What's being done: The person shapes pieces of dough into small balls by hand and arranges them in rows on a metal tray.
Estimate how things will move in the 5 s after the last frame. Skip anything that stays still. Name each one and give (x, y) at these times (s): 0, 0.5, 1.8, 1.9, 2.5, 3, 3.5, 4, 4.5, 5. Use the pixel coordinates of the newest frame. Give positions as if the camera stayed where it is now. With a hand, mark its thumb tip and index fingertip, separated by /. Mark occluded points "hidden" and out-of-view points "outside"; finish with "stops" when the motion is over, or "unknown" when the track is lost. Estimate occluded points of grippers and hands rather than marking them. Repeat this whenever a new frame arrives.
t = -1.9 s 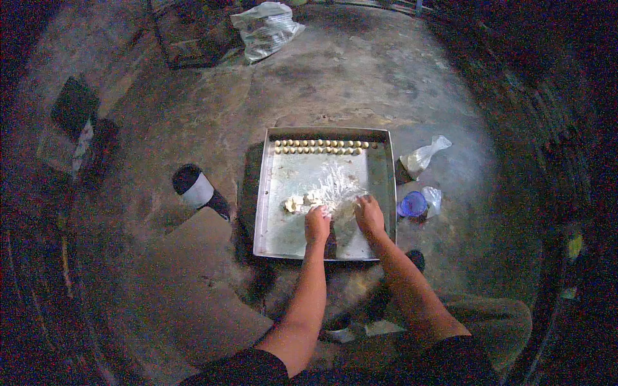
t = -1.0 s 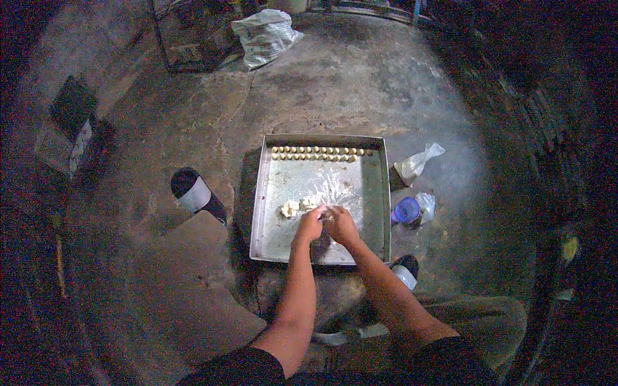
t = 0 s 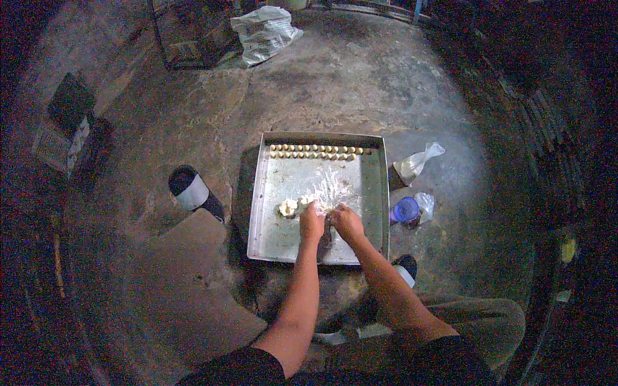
pale floury dough piece: (330, 216) (337, 210) (345, 209) (350, 207) (330, 218) (333, 209) (335, 210) (333, 213) (326, 209) (332, 206)
left hand: (323, 212)/(316, 200) (327, 212)/(325, 204) (309, 209)/(309, 202) (306, 207)/(307, 197) (326, 218)/(328, 212) (330, 214)/(326, 207) (333, 211)/(329, 205) (331, 212)/(325, 210) (327, 210)/(323, 209) (333, 207)/(333, 199)
right hand: (333, 220)/(332, 212) (333, 215)/(340, 203) (340, 214)/(341, 213) (345, 213)/(344, 211) (336, 218)/(337, 213) (335, 213)/(336, 208) (335, 217)/(339, 204) (337, 211)/(339, 209) (338, 211)/(334, 199) (337, 211)/(335, 209)

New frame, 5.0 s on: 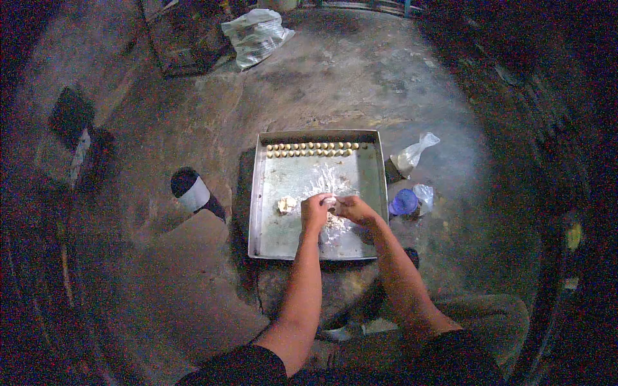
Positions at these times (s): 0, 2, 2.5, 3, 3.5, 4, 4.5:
left hand: (331, 203)/(331, 195) (327, 216)/(325, 213) (321, 210)/(321, 204) (314, 206)/(316, 199) (315, 212)/(315, 208) (331, 213)/(330, 202) (325, 200)/(325, 206)
right hand: (335, 206)/(334, 205) (349, 190)/(350, 186) (342, 219)/(348, 207) (343, 213)/(343, 209) (331, 217)/(332, 217) (337, 213)/(338, 206) (335, 205)/(336, 200)

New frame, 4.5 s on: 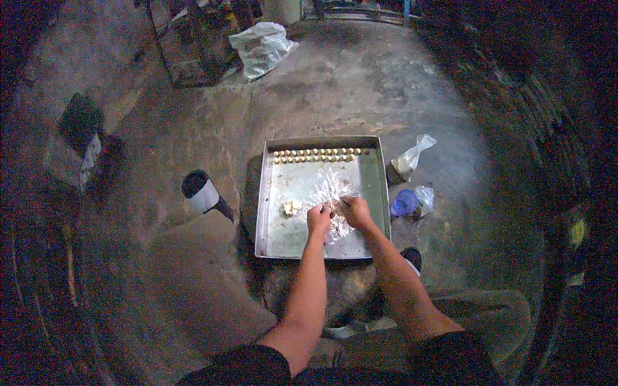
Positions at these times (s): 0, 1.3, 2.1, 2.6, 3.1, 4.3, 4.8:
left hand: (330, 203)/(329, 209) (334, 204)/(337, 211) (334, 209)/(330, 207) (332, 211)/(330, 210) (324, 202)/(322, 199) (321, 198)/(330, 200) (328, 205)/(327, 206)

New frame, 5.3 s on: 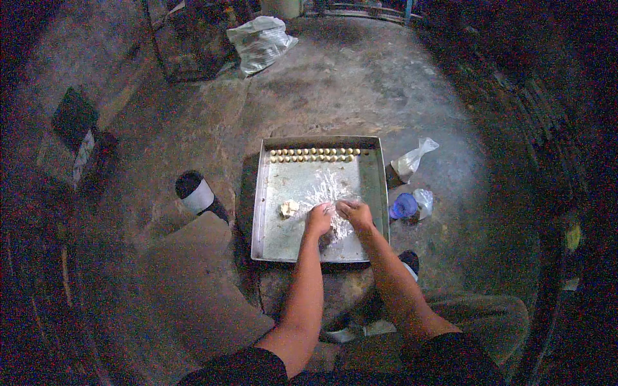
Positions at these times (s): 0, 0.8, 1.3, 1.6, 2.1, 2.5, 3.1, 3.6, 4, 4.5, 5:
pale floury dough piece: (332, 207) (335, 210) (327, 201) (324, 209) (322, 219) (313, 216) (333, 198) (325, 204) (321, 201) (324, 208) (334, 214)
left hand: (334, 209)/(329, 204) (333, 208)/(332, 207) (323, 195)/(326, 195) (326, 208)/(326, 208) (316, 212)/(314, 212) (310, 214)/(308, 211) (328, 198)/(328, 189) (325, 196)/(324, 200) (324, 203)/(324, 201) (325, 206)/(325, 203) (334, 217)/(332, 206)
right hand: (341, 205)/(341, 205) (337, 214)/(337, 208) (335, 201)/(332, 192) (330, 209)/(328, 199) (329, 222)/(332, 220) (316, 223)/(319, 225) (339, 196)/(341, 192) (354, 192)/(352, 184) (353, 189)/(338, 183) (342, 197)/(336, 199) (338, 211)/(340, 212)

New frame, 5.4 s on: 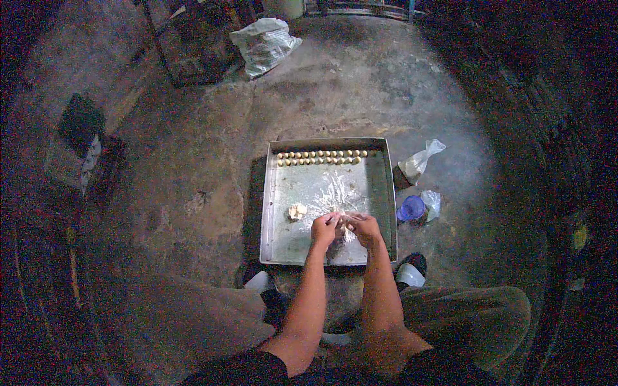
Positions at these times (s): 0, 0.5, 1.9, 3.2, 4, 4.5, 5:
left hand: (338, 216)/(337, 215) (331, 209)/(332, 213) (338, 205)/(342, 210) (334, 206)/(333, 216) (344, 212)/(342, 223) (331, 214)/(332, 220) (335, 231)/(337, 230)
right hand: (346, 217)/(345, 217) (341, 212)/(338, 215) (343, 210)/(345, 210) (337, 217)/(341, 214) (342, 220)/(350, 218) (332, 223)/(335, 207) (336, 216)/(344, 217)

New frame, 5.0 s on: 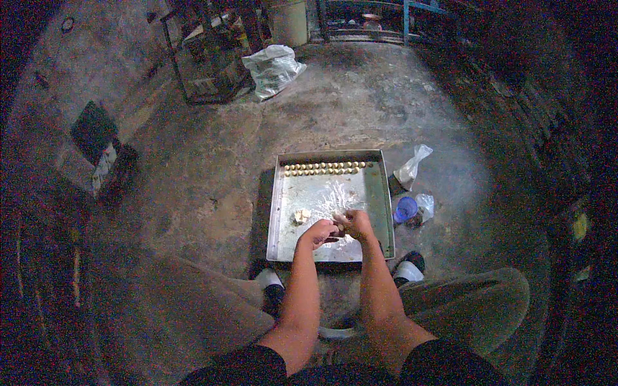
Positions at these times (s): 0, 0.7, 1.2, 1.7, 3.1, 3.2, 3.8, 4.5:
pale floury dough piece: (339, 225) (344, 213) (365, 208) (337, 215) (344, 210) (344, 213) (330, 213) (342, 214)
left hand: (337, 232)/(338, 232) (331, 219)/(333, 204) (326, 216)/(329, 210) (336, 217)/(332, 212) (342, 217)/(343, 216) (342, 217)/(343, 217) (330, 209)/(330, 216) (332, 205)/(333, 212)
right hand: (337, 219)/(345, 220) (349, 207)/(343, 209) (366, 202)/(357, 215) (339, 216)/(339, 213) (342, 213)/(343, 222) (342, 214)/(344, 223) (332, 221)/(334, 221) (339, 215)/(345, 220)

